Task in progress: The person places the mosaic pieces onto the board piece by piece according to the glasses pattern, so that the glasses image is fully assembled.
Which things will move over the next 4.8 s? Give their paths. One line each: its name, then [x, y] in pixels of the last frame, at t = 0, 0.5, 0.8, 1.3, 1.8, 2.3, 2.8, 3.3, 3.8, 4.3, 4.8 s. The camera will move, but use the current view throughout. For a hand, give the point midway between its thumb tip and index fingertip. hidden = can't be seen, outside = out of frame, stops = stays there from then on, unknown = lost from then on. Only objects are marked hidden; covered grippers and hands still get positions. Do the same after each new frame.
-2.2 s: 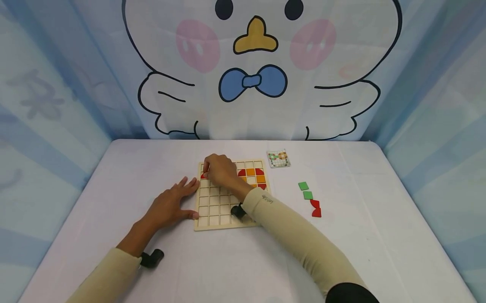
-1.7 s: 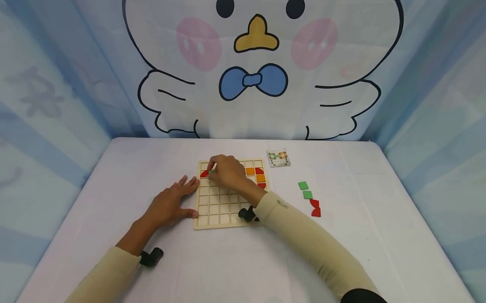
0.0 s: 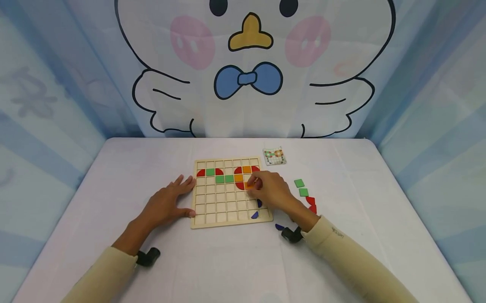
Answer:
green square tile: [299, 183] [299, 183] [299, 183] [299, 183] [299, 183] [299, 183] [299, 183] [299, 183] [289, 185] [255, 183] [220, 181]
right hand: [250, 189] [267, 187] [274, 187] [265, 193] [259, 192] [262, 190] [293, 182] [302, 182] [291, 182] [259, 181] [225, 179]

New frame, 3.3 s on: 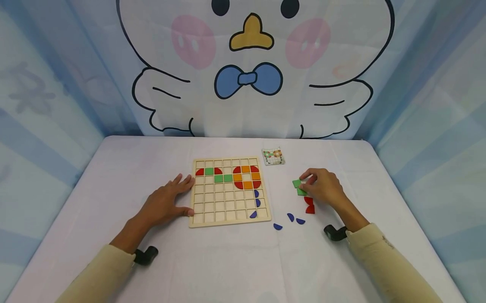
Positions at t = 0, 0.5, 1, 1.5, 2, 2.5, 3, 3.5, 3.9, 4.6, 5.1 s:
green square tile: [298, 183] [288, 185] [254, 183] [220, 181] [202, 180] stops
right hand: [301, 183] [289, 182] [258, 181] [224, 178] [207, 176] [204, 177] [210, 177] [238, 180] [261, 183] [303, 190] [308, 200]

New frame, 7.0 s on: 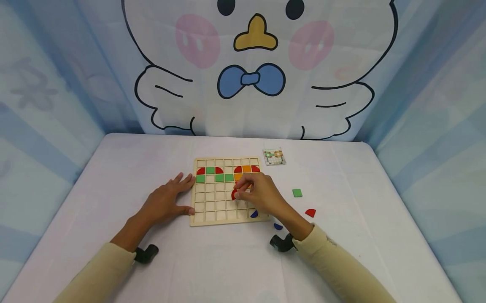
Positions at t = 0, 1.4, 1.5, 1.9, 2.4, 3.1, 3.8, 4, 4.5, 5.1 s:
red quarter-circle tile: [235, 194] [202, 187] stops
green square tile: [297, 193] [297, 193] [297, 193] [297, 193] [297, 193] [297, 193] [297, 193] [296, 193] [293, 194] [268, 188]
right hand: [236, 192] [204, 183] [204, 184] [204, 183] [211, 181] [247, 184] [291, 186] [296, 188] [294, 192] [271, 185]

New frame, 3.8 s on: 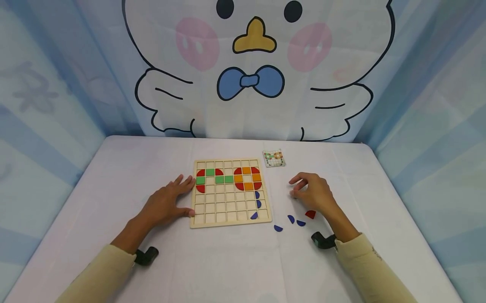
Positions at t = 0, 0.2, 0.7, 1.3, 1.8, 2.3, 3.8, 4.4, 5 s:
green square tile: [295, 194] [296, 194] [292, 196] [267, 189] [249, 187] [230, 186] [209, 188] stops
right hand: [291, 187] [296, 189] [294, 193] [271, 186] [252, 184] [235, 184] [213, 185] [238, 184] [271, 191]

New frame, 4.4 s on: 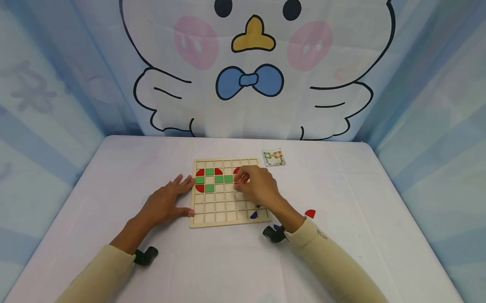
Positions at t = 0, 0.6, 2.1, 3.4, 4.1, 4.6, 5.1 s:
red quarter-circle tile: [311, 213] hidden [311, 210] [257, 197] [224, 190] [218, 187] [218, 188]
right hand: [237, 184] [271, 191] [309, 212] [259, 194] [229, 188] [222, 185] [222, 185]

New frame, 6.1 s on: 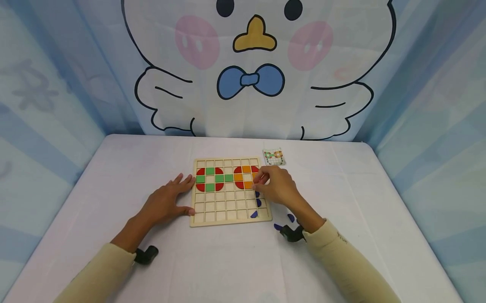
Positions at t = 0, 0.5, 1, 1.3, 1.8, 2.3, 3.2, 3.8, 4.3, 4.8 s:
blue semicircle tile: [292, 217] [292, 217] [291, 218] [287, 217] [276, 207] [260, 201] [216, 198] [202, 197] stops
right hand: [255, 185] [283, 194] [291, 213] [289, 217] [278, 207] [261, 203] [217, 199] [202, 195] [205, 193] [230, 194]

